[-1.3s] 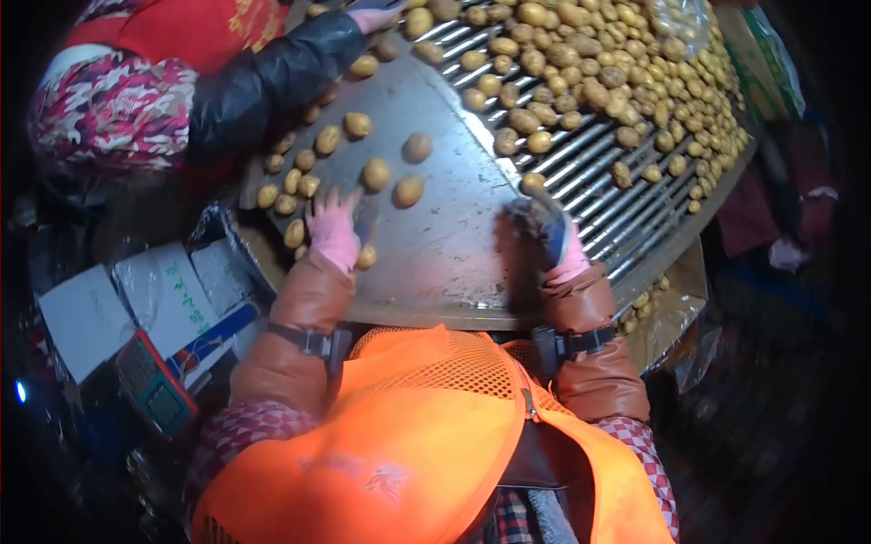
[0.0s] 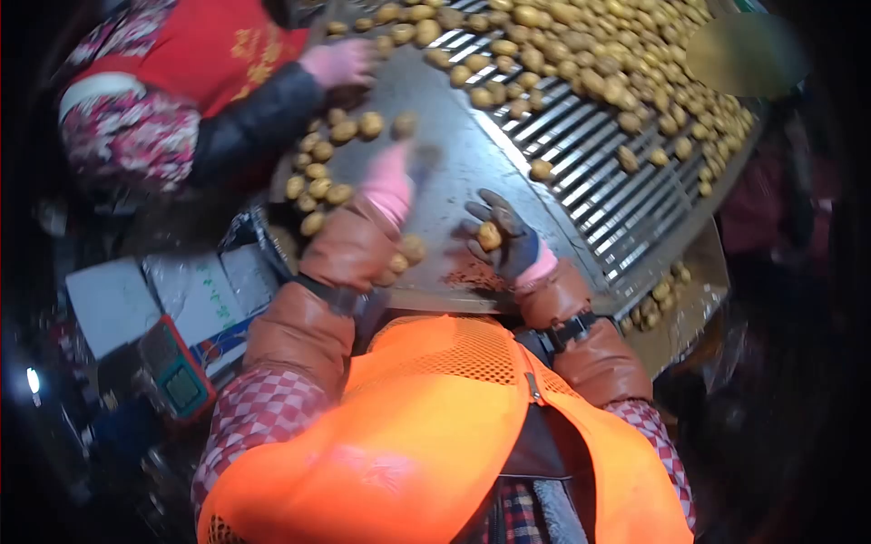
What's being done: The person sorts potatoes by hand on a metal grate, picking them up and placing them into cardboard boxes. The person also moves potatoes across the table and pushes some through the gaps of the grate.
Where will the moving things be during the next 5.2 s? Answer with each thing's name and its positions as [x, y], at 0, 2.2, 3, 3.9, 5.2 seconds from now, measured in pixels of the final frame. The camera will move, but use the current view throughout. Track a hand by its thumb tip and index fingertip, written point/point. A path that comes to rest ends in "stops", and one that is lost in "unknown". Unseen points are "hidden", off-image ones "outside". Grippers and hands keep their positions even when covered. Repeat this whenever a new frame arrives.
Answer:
left hand: [414, 158]/[409, 137] [436, 234]/[436, 205] [368, 203]/[347, 177] [414, 219]/[399, 190] [490, 235]/[510, 219]
right hand: [504, 208]/[483, 195] [623, 257]/[614, 241] [589, 162]/[615, 145] [534, 174]/[536, 153] [677, 359]/[670, 343]

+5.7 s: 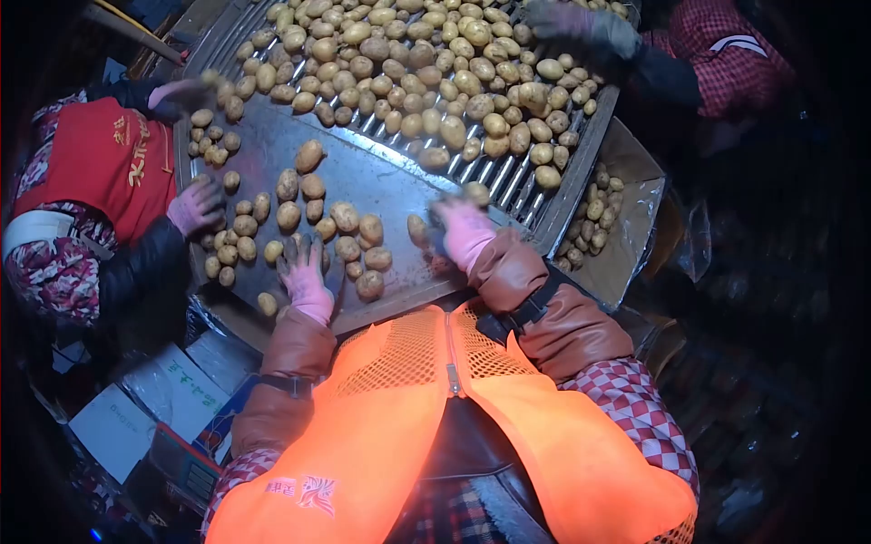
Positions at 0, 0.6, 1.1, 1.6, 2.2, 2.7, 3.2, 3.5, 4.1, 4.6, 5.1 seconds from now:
large yellow potato: [532, 95] [532, 95] [541, 122] [617, 204] hidden hidden hidden hidden hidden hidden hidden
long yellow potato: hidden hidden hidden hidden hidden [522, 142] [582, 185] [687, 242] hidden hidden hidden
small tan potato: hidden hidden hidden hidden hidden hidden [574, 147] [574, 147] [567, 122] hidden hidden
oval tan potato: hidden hidden hidden hidden hidden hidden hidden hidden hidden [291, 181] [422, 250]
left hand: [337, 262]/[316, 236] [369, 282]/[360, 250] [369, 275]/[363, 246] [363, 273]/[363, 247] [369, 270]/[365, 243] [367, 270]/[362, 244] [360, 263]/[359, 239] [357, 260]/[357, 237] [364, 269]/[360, 245] [293, 198]/[293, 177] [345, 231]/[356, 205]
right hand: [426, 230]/[431, 204] [503, 153]/[508, 133] [548, 123]/[536, 115] [603, 186]/[581, 173] [615, 184]/[594, 171] [519, 146]/[511, 134] [605, 190]/[581, 176] [680, 240]/[667, 221] [563, 124]/[569, 105] [565, 190]/[560, 174] [414, 216]/[392, 223]

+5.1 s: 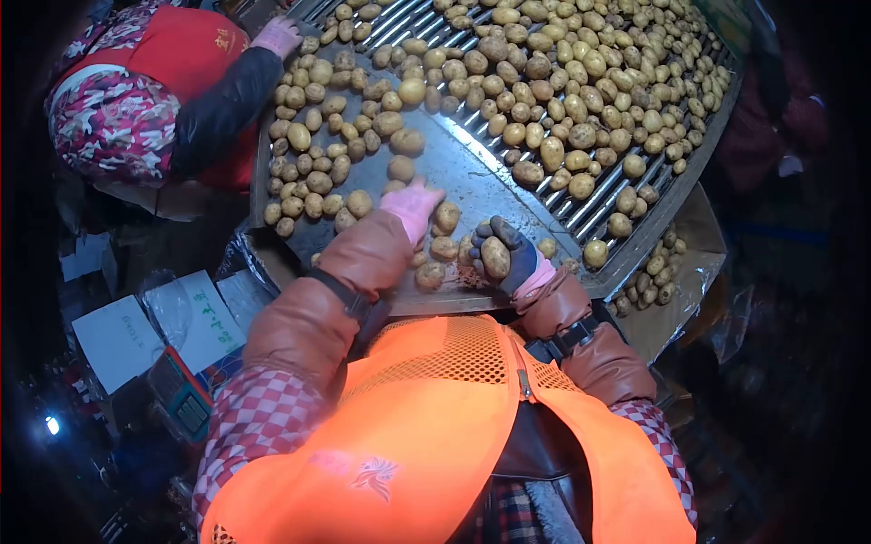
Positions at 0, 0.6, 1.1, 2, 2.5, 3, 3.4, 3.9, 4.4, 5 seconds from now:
oval tan potato: [495, 257] [530, 228] [637, 266] hidden hidden hidden hidden hidden hidden hidden
round tan potato: hidden [536, 261] [645, 299] hidden hidden hidden hidden hidden hidden hidden
tan potato: [407, 141] [424, 138] [662, 272] hidden hidden hidden hidden hidden hidden hidden
round yellow potato: hidden hidden hidden [400, 198] [400, 198] [400, 198] [440, 222] [489, 253] [696, 301] hidden
left hand: [425, 217]/[442, 195] [429, 145]/[426, 124] [403, 203]/[403, 175] [432, 237]/[442, 221] [437, 226]/[438, 210] [345, 173]/[322, 153] [401, 224]/[416, 197] [421, 196]/[432, 165] [449, 195]/[430, 176] [378, 125]/[375, 100]
right hand: [499, 223]/[472, 223] [555, 217]/[508, 212] [663, 288]/[650, 286] [491, 276]/[483, 255] [494, 240]/[486, 229] [510, 223]/[490, 238] [516, 239]/[496, 228] [501, 256]/[478, 225] [648, 279]/[638, 256] [680, 278]/[672, 249]

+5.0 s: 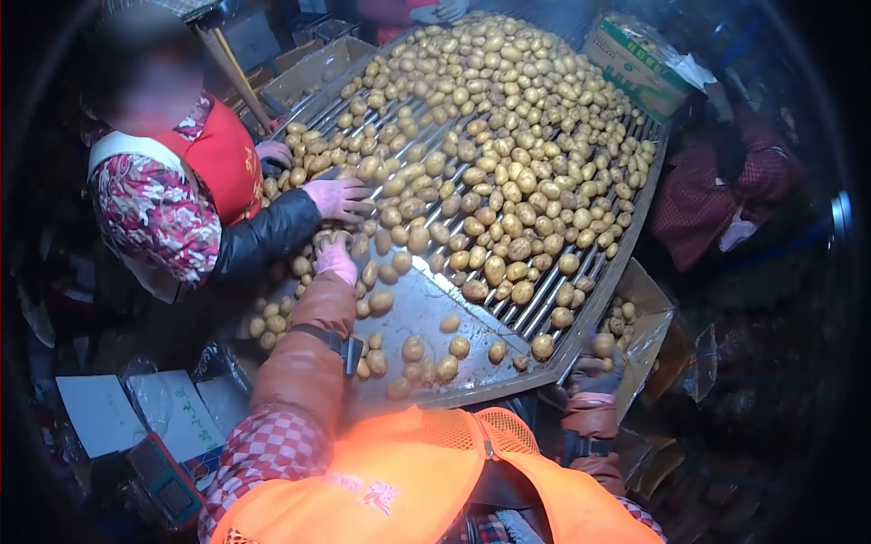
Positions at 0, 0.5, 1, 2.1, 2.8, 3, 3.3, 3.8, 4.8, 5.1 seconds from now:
large round pale potato: hidden hidden hidden [505, 335] [514, 338] [530, 337] [622, 355] hidden hidden hidden
long brown potato: hidden hidden hidden [504, 361] [493, 359] [478, 341] [477, 342] [490, 349] hidden hidden
tiny yellow potato: hidden [523, 368] [495, 379] hidden [517, 373] [532, 373] [616, 385] hidden hidden hidden
left hand: [347, 256]/[344, 234] [393, 285]/[388, 271] [402, 296]/[391, 264] [361, 303]/[345, 287] [497, 371]/[502, 344] [481, 349]/[486, 339] [481, 349]/[483, 325] [470, 361]/[485, 312] [395, 350]/[400, 331] [354, 320]/[344, 291]
right hand: [617, 347]/[606, 326] [534, 341]/[524, 326] [495, 350]/[479, 336] [519, 349]/[499, 335] [528, 345]/[510, 335] [547, 342]/[527, 333] [633, 367]/[620, 352] [488, 365]/[485, 330] [627, 447]/[633, 446] [627, 384]/[621, 376]

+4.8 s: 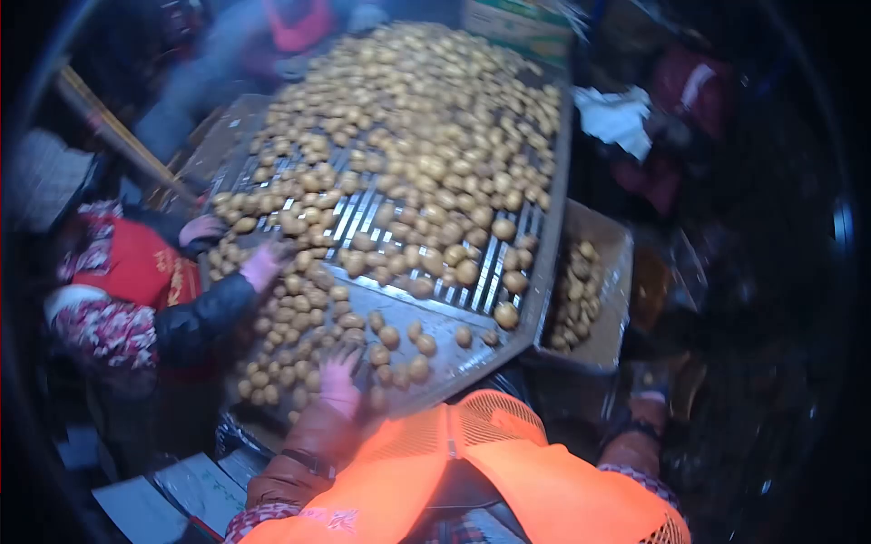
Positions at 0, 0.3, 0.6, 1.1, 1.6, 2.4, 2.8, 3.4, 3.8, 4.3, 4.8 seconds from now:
left hand: [361, 365]/[359, 346] [321, 352]/[303, 328] [369, 388]/[351, 358] [366, 397]/[350, 367] [363, 393]/[350, 366] [366, 393]/[351, 367] [367, 397]/[351, 366] [363, 393]/[350, 366] stops
right hand: [640, 381]/[646, 377] [607, 321]/[598, 315] [427, 348]/[430, 340] [456, 345]/[449, 331] [448, 345]/[448, 336] [446, 347]/[446, 336] [445, 345]/[446, 335] [450, 340]/[449, 336] [451, 338]/[447, 334] [444, 339]/[433, 338] [422, 241]/[431, 212]

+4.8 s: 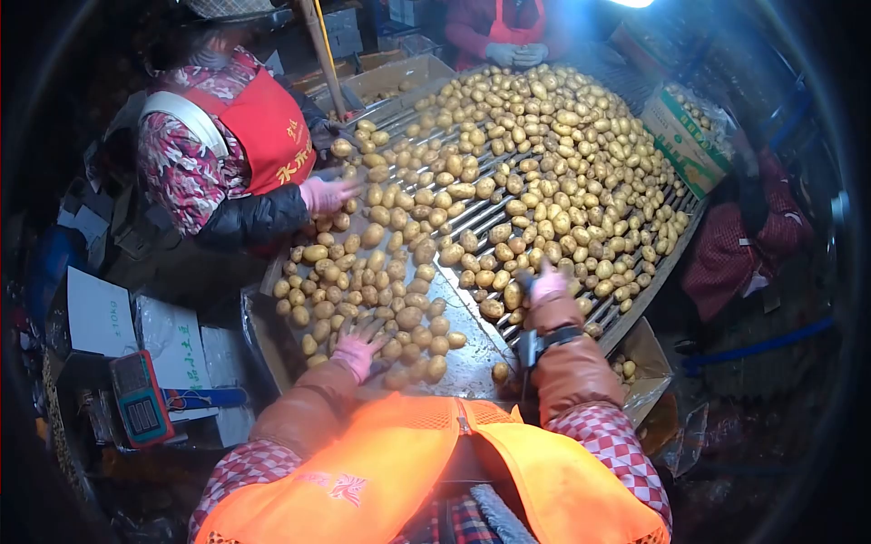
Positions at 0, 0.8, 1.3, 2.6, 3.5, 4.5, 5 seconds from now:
left hand: [388, 362]/[393, 330] [388, 360]/[391, 330] [387, 360]/[391, 330] [379, 355]/[388, 329] [382, 312]/[365, 281] [347, 356]/[350, 335] [352, 282]/[359, 257]
right hand: [520, 276]/[540, 258] [508, 327]/[511, 309] [507, 320]/[515, 304] [504, 317]/[512, 304] [503, 318]/[513, 304] [504, 319]/[507, 301] [476, 309]/[473, 296]

